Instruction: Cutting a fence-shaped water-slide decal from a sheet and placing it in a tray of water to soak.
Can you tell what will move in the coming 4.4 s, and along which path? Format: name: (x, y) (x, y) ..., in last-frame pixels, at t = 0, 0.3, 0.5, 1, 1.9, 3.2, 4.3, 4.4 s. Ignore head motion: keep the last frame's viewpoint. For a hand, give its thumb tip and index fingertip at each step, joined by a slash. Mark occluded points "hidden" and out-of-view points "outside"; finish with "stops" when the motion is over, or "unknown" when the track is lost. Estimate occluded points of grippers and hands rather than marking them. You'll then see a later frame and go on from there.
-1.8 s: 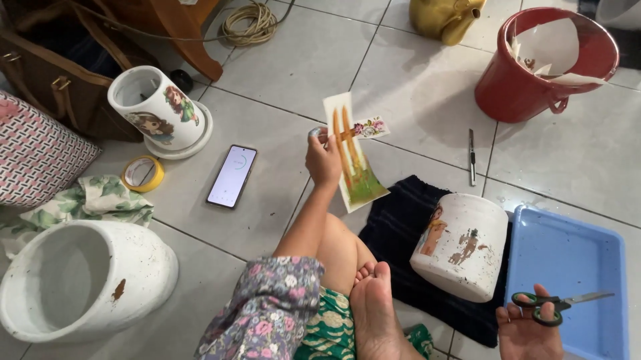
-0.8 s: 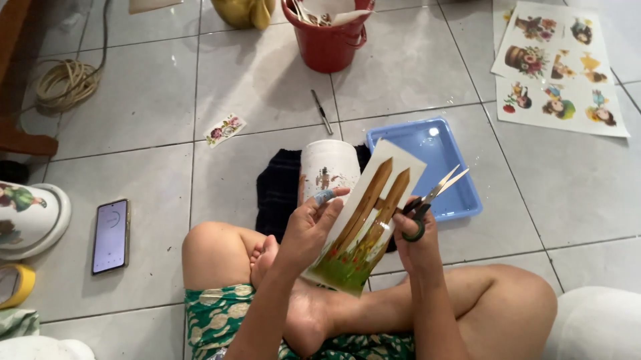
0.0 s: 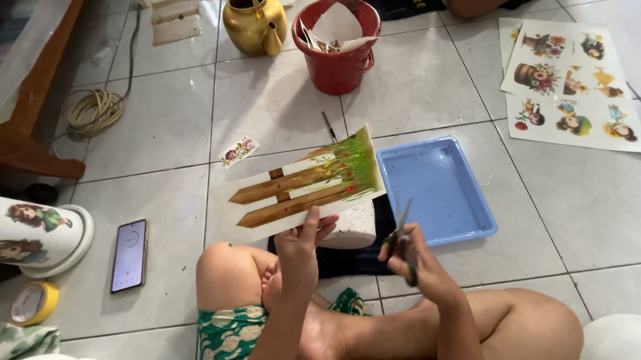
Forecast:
fence decal: (298, 188) (327, 185) (343, 194) (342, 197) (353, 206) (197, 215) (287, 196) (287, 196)
green and black scissors: (400, 240) (374, 252) (380, 245) (383, 244) (394, 239) (255, 244) (333, 278) (333, 279)
left hand: (314, 209)/(324, 212) (335, 214)/(341, 217) (351, 219)/(357, 224) (352, 221)/(355, 218) (362, 229)/(365, 230) (197, 238)/(186, 223) (272, 237)/(255, 203) (271, 237)/(255, 203)
right hand: (388, 260)/(398, 242) (365, 277)/(375, 256) (370, 265)/(381, 247) (373, 262)/(382, 248) (384, 262)/(395, 240) (246, 252)/(252, 251) (319, 300)/(317, 281) (318, 300)/(317, 282)

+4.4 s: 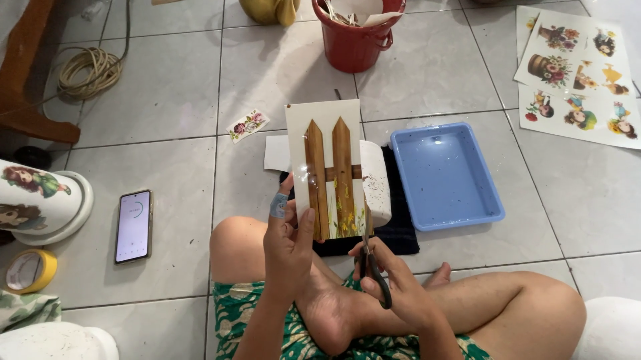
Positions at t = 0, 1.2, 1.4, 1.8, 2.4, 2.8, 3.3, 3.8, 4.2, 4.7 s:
fence decal: (327, 171) (319, 168) (326, 170) (323, 168) (334, 174) (348, 182) (361, 192) (373, 204) (378, 211) (386, 222)
green and black scissors: (369, 256) (370, 257) (371, 256) (371, 255) (376, 254) (385, 253) (394, 251) (404, 246) (409, 241) (419, 237)
left hand: (310, 212)/(292, 177) (315, 214)/(297, 184) (318, 215)/(298, 184) (319, 216)/(300, 184) (327, 218)/(313, 188) (337, 224)/(317, 188) (350, 233)/(320, 182) (358, 243)/(336, 188) (358, 251)/(342, 194) (362, 262)/(355, 204)
right hand: (358, 276)/(349, 259) (362, 280)/(362, 253) (363, 281)/(366, 251) (361, 279)/(365, 251) (364, 275)/(375, 226) (369, 269)/(385, 213) (380, 266)/(394, 212) (392, 259)/(405, 208) (398, 253)/(411, 207) (412, 246)/(421, 207)

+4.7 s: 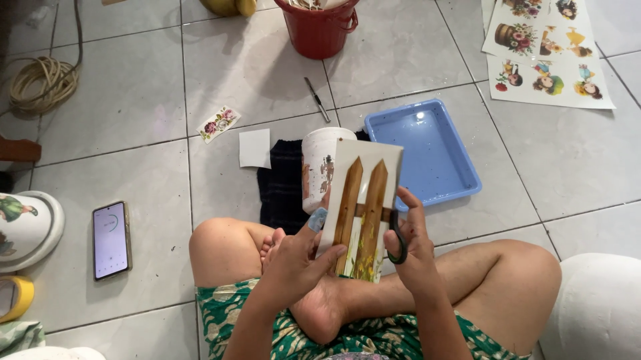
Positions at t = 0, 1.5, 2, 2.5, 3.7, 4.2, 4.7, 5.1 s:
fence decal: (362, 208) (250, 209) (273, 210) (277, 213) (283, 216) (288, 217) (260, 152) (297, 160)
green and black scissors: (396, 220) (337, 235) (350, 240) (352, 238) (356, 237) (361, 235) (346, 245) (347, 245)
thin white paper trimmings: hidden hidden (357, 232) (357, 228) (364, 226) (366, 223) (337, 235) (327, 229)
left hand: (342, 251)/(330, 193) (308, 199)/(315, 202) (328, 209)/(327, 200) (334, 215)/(324, 194) (343, 224)/(337, 204) (345, 225)/(339, 204) (277, 195)/(285, 201) (297, 203)/(300, 206)
right hand: (388, 230)/(397, 189) (326, 265)/(334, 211) (341, 263)/(345, 206) (344, 263)/(352, 204) (349, 262)/(357, 204) (353, 255)/(363, 204) (339, 268)/(342, 214) (340, 267)/(342, 216)

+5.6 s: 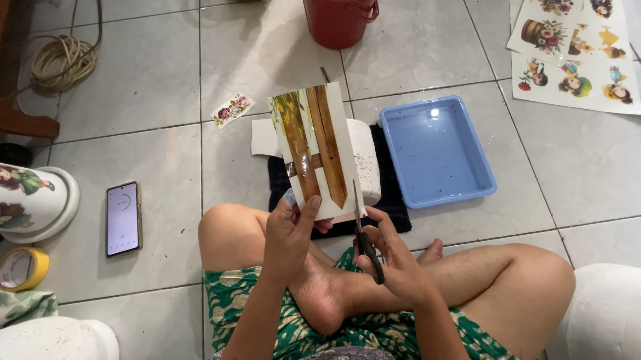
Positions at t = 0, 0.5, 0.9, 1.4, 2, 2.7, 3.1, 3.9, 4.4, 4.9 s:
fence decal: (316, 153) (311, 153) (331, 163) (348, 178) (369, 204) (370, 198) (268, 90) (267, 72) (277, 70) (305, 109)
green and black scissors: (363, 235) (361, 231) (369, 228) (380, 226) (399, 223) (407, 196) (417, 23) outside outside (359, 67)
thin white paper trimmings: (345, 218) (342, 216) hidden hidden hidden (425, 162) outside outside outside outside
left hand: (316, 199)/(319, 196) (316, 200)/(317, 197) (331, 211)/(333, 205) (343, 225)/(342, 223) (350, 248)/(342, 255) (345, 237)/(325, 244) (273, 121)/(272, 117) (265, 101)/(268, 104) (256, 99)/(255, 83) (268, 114)/(255, 81)
right hand: (355, 256)/(359, 208) (352, 257)/(362, 204) (360, 251)/(374, 198) (369, 248)/(386, 196) (392, 245)/(405, 191) (401, 212)/(406, 175) (422, 3)/(403, 9) outside outside (331, 92)/(341, 73)

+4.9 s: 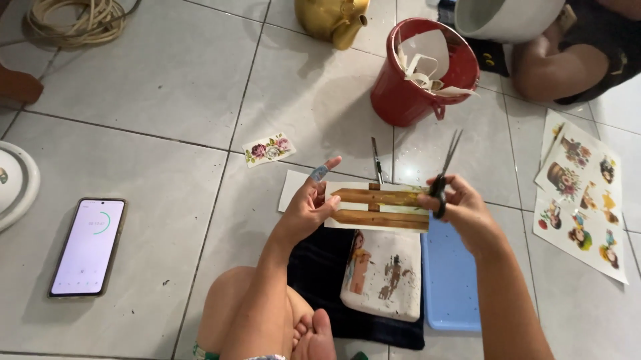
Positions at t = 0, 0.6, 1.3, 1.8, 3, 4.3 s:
fence decal: (378, 207) (364, 230) (323, 192) (328, 191) (482, 254) (450, 264)
green and black scissors: (442, 180) (400, 288) (317, 279) (303, 261) (321, 273) (321, 273)
left hand: (336, 198)/(333, 156) (348, 239)/(345, 223) (306, 202)/(303, 210) (312, 204)/(309, 208) outside/(459, 331) (444, 336)/(455, 314)
right hand: (413, 201)/(425, 181) (381, 291)/(381, 285) (296, 285)/(317, 287) (296, 288)/(301, 272) (461, 264)/(474, 245) (446, 261)/(459, 245)

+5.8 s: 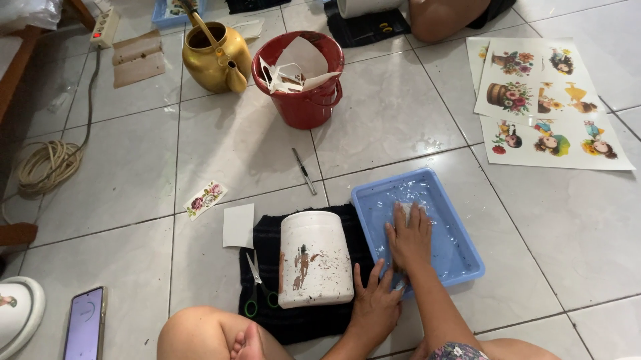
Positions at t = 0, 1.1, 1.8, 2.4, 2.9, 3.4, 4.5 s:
fence decal: (403, 225) (397, 229) (400, 236) stops
left hand: (398, 302)/(406, 284) (397, 302)/(399, 289) (395, 302)/(397, 290) (396, 300)/(401, 285) (398, 303)/(404, 278) (412, 280)/(411, 271) (420, 256)/(416, 263)
right hand: (388, 224)/(398, 203) (391, 222)/(398, 204) (402, 220)/(419, 207) (401, 222)/(416, 206) (433, 220)/(430, 217) (429, 249)/(424, 240) (422, 242)/(423, 245)

